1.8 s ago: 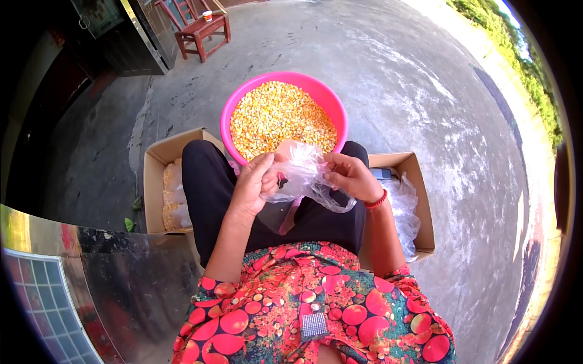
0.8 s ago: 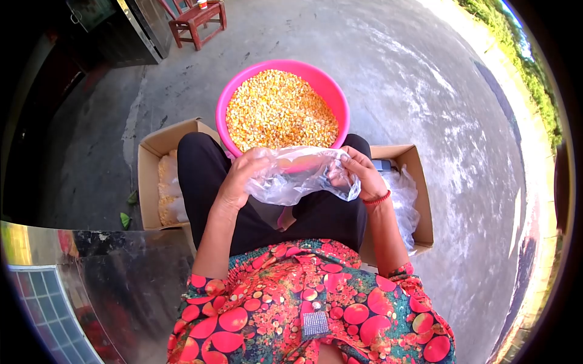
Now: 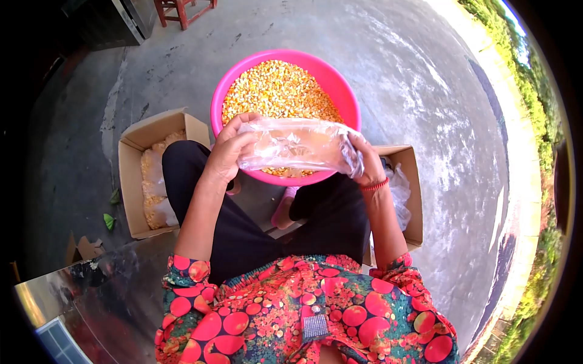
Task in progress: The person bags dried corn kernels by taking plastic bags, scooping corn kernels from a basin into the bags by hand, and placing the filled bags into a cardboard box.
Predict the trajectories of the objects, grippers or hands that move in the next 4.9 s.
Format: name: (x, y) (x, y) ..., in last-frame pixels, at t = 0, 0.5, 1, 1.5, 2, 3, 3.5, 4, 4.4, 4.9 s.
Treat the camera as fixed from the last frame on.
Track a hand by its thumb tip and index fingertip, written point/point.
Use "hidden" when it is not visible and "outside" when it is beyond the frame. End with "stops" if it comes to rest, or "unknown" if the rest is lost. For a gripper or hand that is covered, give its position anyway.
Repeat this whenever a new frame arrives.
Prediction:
clear plastic bag: (299, 146) (296, 95) (296, 98) (302, 90) (301, 100) (299, 89) (301, 92) (293, 93) (287, 93) (295, 96)
left hand: (253, 136)/(257, 123) (262, 80)/(269, 84) (272, 79)/(276, 82) (275, 80)/(274, 85) (276, 88)/(277, 86) (269, 80)/(277, 58) (283, 81)/(278, 55) (276, 92)/(276, 77) (260, 94)/(267, 73) (265, 97)/(261, 74)
right hand: (350, 134)/(339, 132) (348, 71)/(354, 58) (278, 117)/(276, 112) (299, 132)/(301, 131) (289, 141)/(291, 137) (287, 124)/(283, 126) (290, 146)/(294, 143) (305, 91)/(299, 97) (289, 78)/(283, 75) (292, 150)/(287, 142)

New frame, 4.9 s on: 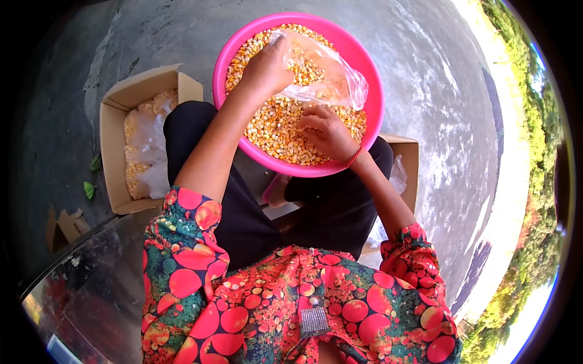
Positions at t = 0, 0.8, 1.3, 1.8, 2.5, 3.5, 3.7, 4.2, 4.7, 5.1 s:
clear plastic bag: (322, 73) (326, 65) (329, 77) (332, 81) (331, 69) (339, 81) (336, 78) (335, 73) (332, 72) (336, 76)
left hand: (285, 67)/(284, 38) (286, 74)/(292, 42) (291, 81)/(296, 46) (296, 80)/(302, 46) (296, 74)/(310, 44) (300, 79)/(313, 46) (298, 75)/(309, 44) stops
right hand: (307, 133)/(303, 124) (359, 90)/(361, 88) (349, 122)/(359, 117) (302, 142)/(298, 132) (321, 92)/(315, 112) (293, 146)/(284, 133) (301, 148)/(302, 141) (321, 96)/(317, 112) (332, 89)/(328, 97) (342, 123)/(342, 110)

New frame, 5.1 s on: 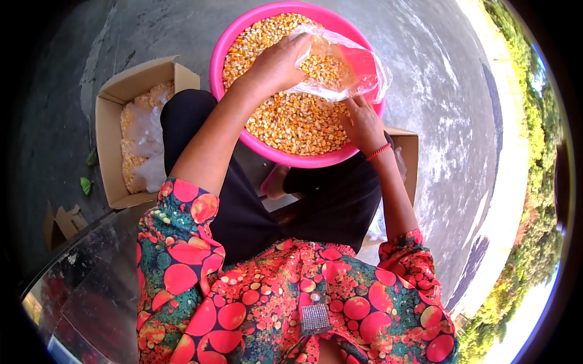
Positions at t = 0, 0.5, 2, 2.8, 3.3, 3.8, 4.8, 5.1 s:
right hand: (342, 113)/(343, 100) (296, 119)/(301, 118) (294, 124)/(299, 126) (293, 132)/(288, 129) (300, 134)/(305, 133) (325, 70)/(326, 69) (257, 153)/(236, 134) (259, 162)/(248, 131)

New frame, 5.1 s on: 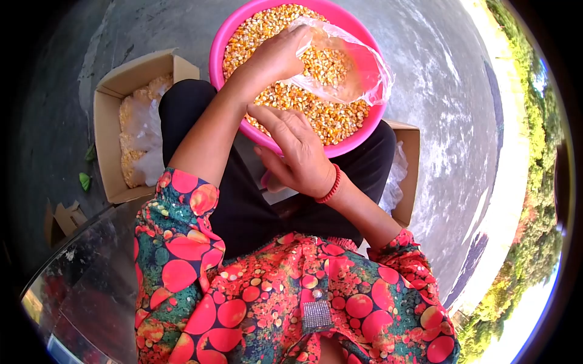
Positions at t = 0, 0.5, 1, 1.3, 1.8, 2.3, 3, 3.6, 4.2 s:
clear plastic bag: (337, 64) (336, 63) (335, 61) (335, 59) (328, 56) (337, 60) (336, 57) (334, 49) (335, 56)
right hand: (259, 152)/(249, 121) (290, 128)/(283, 118) (301, 120)/(305, 116) (305, 106)/(304, 111) (353, 41)/(352, 34) (322, 114)/(328, 106) (312, 90)/(304, 101) (323, 67)/(313, 75) (270, 125)/(276, 118)

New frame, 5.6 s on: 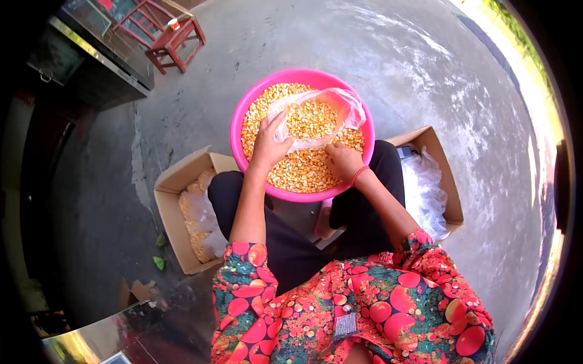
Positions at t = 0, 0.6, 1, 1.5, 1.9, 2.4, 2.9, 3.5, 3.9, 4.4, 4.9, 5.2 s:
clear plastic bag: (314, 117) (315, 116) (322, 121) (324, 121) (326, 122) (326, 123) (320, 121) (319, 122) (319, 123) (315, 123) (319, 124) (320, 123)
left hand: (290, 138)/(285, 112) (281, 133)/(279, 116) (289, 122)/(291, 109) (286, 115)/(287, 89) (291, 110)/(285, 85) (302, 118)/(304, 102) (283, 115)/(282, 89) (282, 120)/(279, 91) (281, 120)/(279, 91) (288, 123)/(283, 91) stops
right hand: (326, 158)/(330, 155) (304, 154)/(300, 158) (321, 149)/(317, 159) (312, 156)/(307, 157) (298, 193)/(299, 185) (319, 167)/(312, 171) (307, 116)/(303, 106) (303, 189)/(304, 185) (317, 163)/(311, 169) (321, 111)/(313, 109) (304, 185)/(305, 179) (303, 176)/(301, 182)

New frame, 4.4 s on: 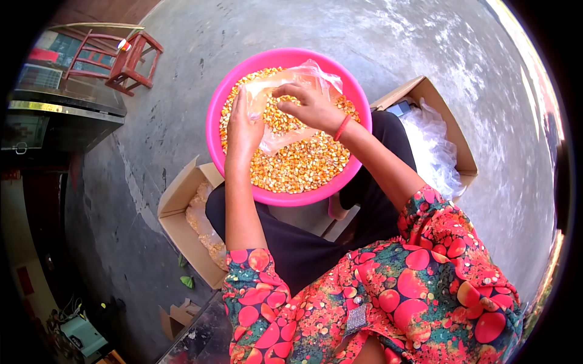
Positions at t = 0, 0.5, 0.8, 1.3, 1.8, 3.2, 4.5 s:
clear plastic bag: (286, 107) (290, 106) (292, 106) (290, 99) (292, 105) (292, 103) (294, 99)
right hand: (283, 94)/(276, 95) (295, 174)/(294, 167) (290, 166)/(290, 172) (292, 106)/(285, 116) (319, 149)/(321, 147) (303, 88)/(297, 89) (294, 109)/(284, 120)

